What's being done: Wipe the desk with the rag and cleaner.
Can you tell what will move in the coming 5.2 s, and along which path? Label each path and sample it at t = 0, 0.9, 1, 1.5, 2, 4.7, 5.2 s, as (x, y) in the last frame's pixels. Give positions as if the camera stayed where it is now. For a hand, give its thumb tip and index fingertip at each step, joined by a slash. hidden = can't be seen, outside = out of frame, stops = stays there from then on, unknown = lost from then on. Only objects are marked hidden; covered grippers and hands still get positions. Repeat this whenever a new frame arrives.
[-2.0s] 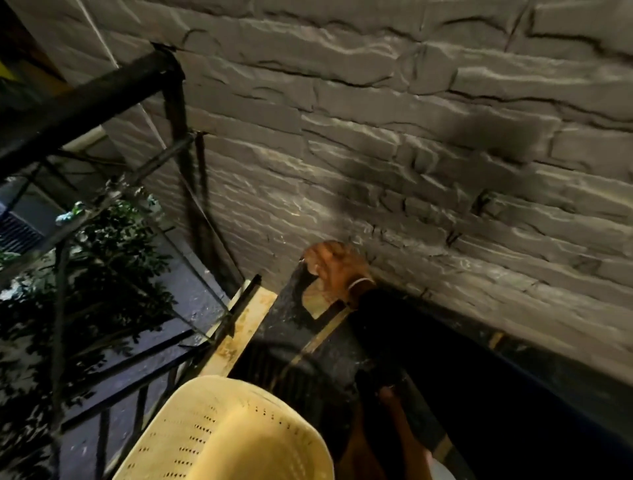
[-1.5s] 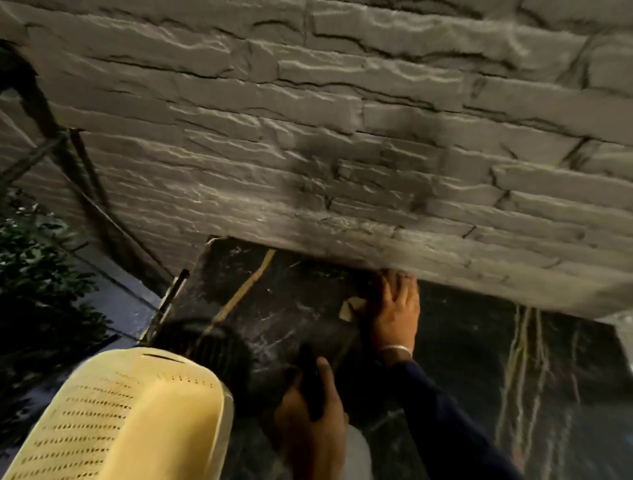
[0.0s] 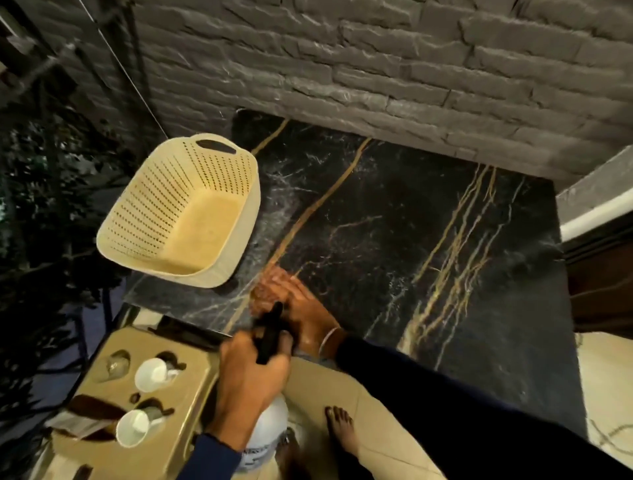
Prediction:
cream perforated plastic basket: (183, 211) (183, 211) (183, 211) (183, 211) (183, 211) (488, 191) (482, 197)
red checked rag: (267, 295) (284, 360) (303, 373) (548, 358) (477, 205) (483, 211) (483, 211)
white spray bottle with black nozzle: (265, 406) (219, 466) (220, 463) (302, 415) (345, 311) (326, 273) (326, 273)
left hand: (286, 331)/(276, 355) (260, 395)/(252, 403) (265, 390)/(257, 393) (360, 360)/(349, 361) (362, 277)/(357, 273) unknown
right hand: (271, 316)/(261, 292) (247, 352)/(243, 327) (252, 346)/(254, 312) (460, 351)/(492, 328) (362, 278)/(354, 245) (547, 200)/(551, 212) unknown

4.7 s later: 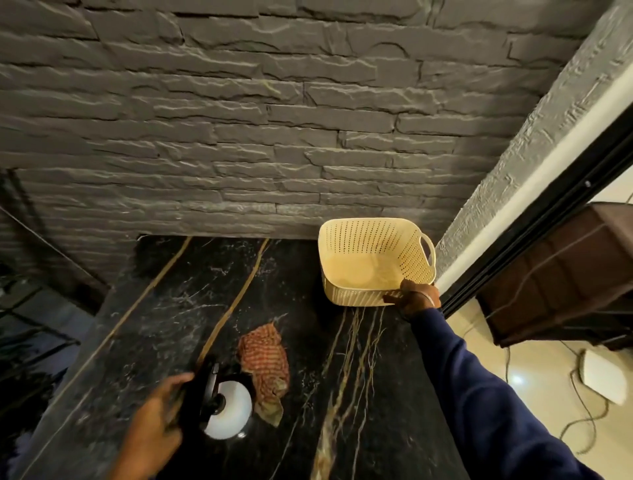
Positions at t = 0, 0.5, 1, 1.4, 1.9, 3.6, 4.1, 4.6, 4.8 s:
cream perforated plastic basket: (376, 261) (375, 266) (391, 266) (379, 272) stops
red checked rag: (264, 366) (264, 366) (264, 366) (247, 354) (202, 343) (81, 364) (107, 249) (51, 288) (78, 289)
white spray bottle with black nozzle: (224, 406) (224, 406) (224, 406) (224, 406) (229, 391) outside (59, 436) (25, 456) (25, 466)

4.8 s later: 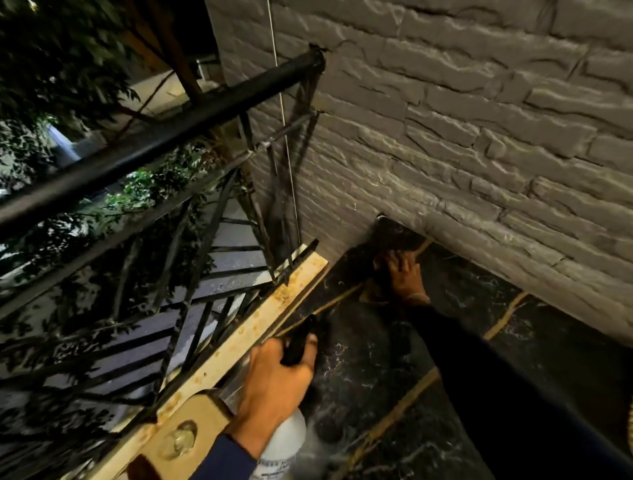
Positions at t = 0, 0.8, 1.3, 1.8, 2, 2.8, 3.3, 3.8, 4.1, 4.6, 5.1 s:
red checked rag: (388, 270) (395, 244) (370, 254) (332, 296) (293, 341) (297, 423) (262, 403) (340, 431) outside (390, 379) outside
white spray bottle with black nozzle: (283, 421) (322, 309) (329, 310) (278, 417) outside outside outside outside outside outside outside
left hand: (315, 333)/(305, 362) (353, 258)/(346, 266) (366, 258)/(355, 260) (308, 343)/(295, 352) (264, 424)/(251, 460) outside outside outside outside (404, 472)/outside outside
right hand: (382, 278)/(391, 259) (394, 248)/(397, 230) (364, 268)/(357, 247) (328, 317)/(321, 288) (288, 363)/(282, 331) (291, 453)/(284, 414) (254, 444)/(249, 403) (342, 465)/(335, 421) outside/(494, 468) (396, 412)/(388, 372) outside

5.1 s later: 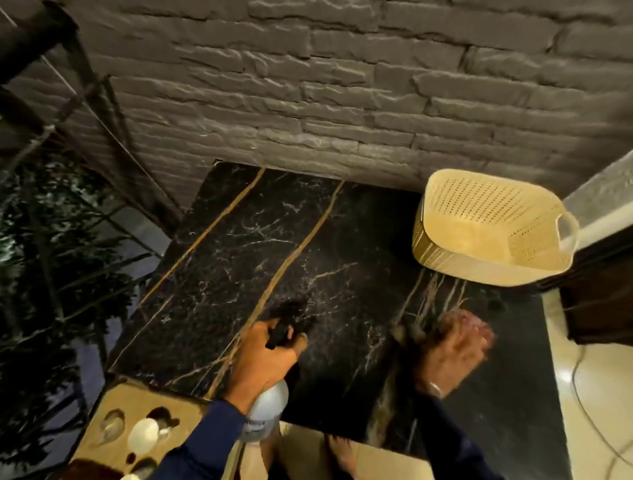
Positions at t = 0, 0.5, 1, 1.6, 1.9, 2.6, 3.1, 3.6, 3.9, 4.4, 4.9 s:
cream perforated plastic basket: (493, 229) (493, 229) (493, 229) (493, 229) (493, 229) (493, 229) (493, 229) (493, 229) (466, 240) (396, 224) (216, 278)
red checked rag: (463, 332) (282, 330) (423, 391) (295, 346) (303, 339) (542, 194) (473, 256) (490, 257) (249, 304) stops
white spray bottle with black nozzle: (265, 398) (205, 386) (240, 412) (229, 345) (240, 337) (470, 191) (444, 229) (436, 237) (163, 293) stops
left hand: (302, 337)/(295, 346) (249, 354)/(246, 357) (273, 377)/(256, 389) (211, 326)/(203, 313) (228, 306)/(223, 293) (541, 139)/(530, 129) (493, 203)/(492, 189) (460, 230)/(459, 194) (430, 208)/(421, 183) (336, 203)/(331, 207) (135, 263)/(131, 274)
right hand: (417, 334)/(452, 325) (273, 359)/(270, 332) (396, 409)/(419, 391) (259, 388)/(261, 348) (267, 348)/(261, 327) (568, 175)/(589, 166) (499, 244)/(496, 237) (526, 225)/(524, 219) (562, 238)/(578, 239) (474, 217)/(483, 222) (264, 275)/(277, 279)

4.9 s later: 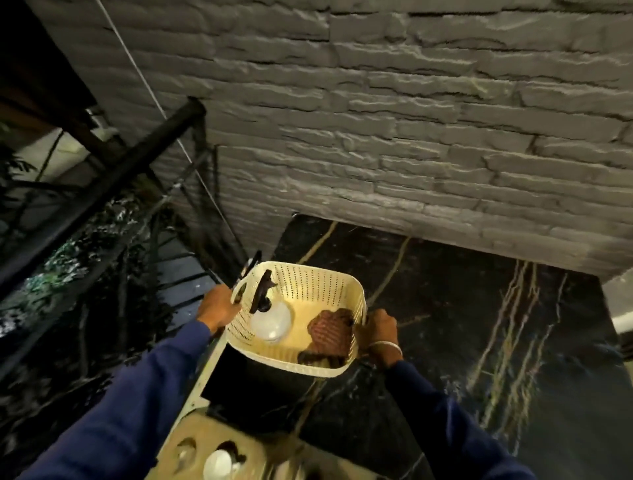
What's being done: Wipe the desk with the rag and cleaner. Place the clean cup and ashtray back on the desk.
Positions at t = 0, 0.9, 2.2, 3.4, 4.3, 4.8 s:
cream perforated plastic basket: (295, 319) (286, 341) (280, 333) stops
white cup: hidden hidden (217, 472) (531, 281) (485, 251) (482, 252)
white cup: hidden hidden outside (473, 281) (470, 238) (469, 239)
left hand: (241, 302)/(236, 311) (201, 331)/(196, 334) outside (472, 306)/(447, 274) (473, 258)/(455, 243) (471, 259)/(452, 240)
right hand: (354, 321)/(362, 325) (318, 346)/(343, 322) outside/(200, 464) (521, 289)/(542, 271) (478, 255)/(497, 244) (474, 254)/(503, 239)

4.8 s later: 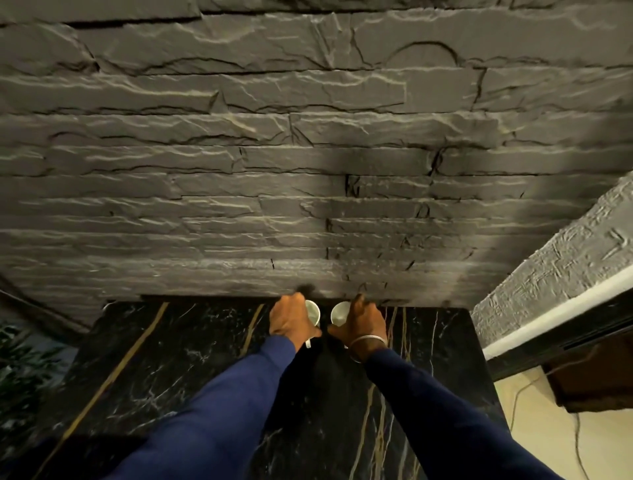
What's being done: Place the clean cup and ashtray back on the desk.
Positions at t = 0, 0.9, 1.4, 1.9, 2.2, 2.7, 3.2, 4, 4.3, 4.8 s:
small clear glass ashtray: outside outside outside outside outside outside outside (437, 329) (392, 322) (387, 323)
wooden napkin holder with napkins: outside outside outside outside outside outside outside (353, 349) (289, 338) (241, 324)
left hand: (324, 333)/(302, 308) outside outside outside outside unknown
right hand: (326, 327)/(361, 295) outside outside outside outside outside outside (435, 343)/(447, 319) (388, 335)/(403, 302) (380, 331)/(391, 306)

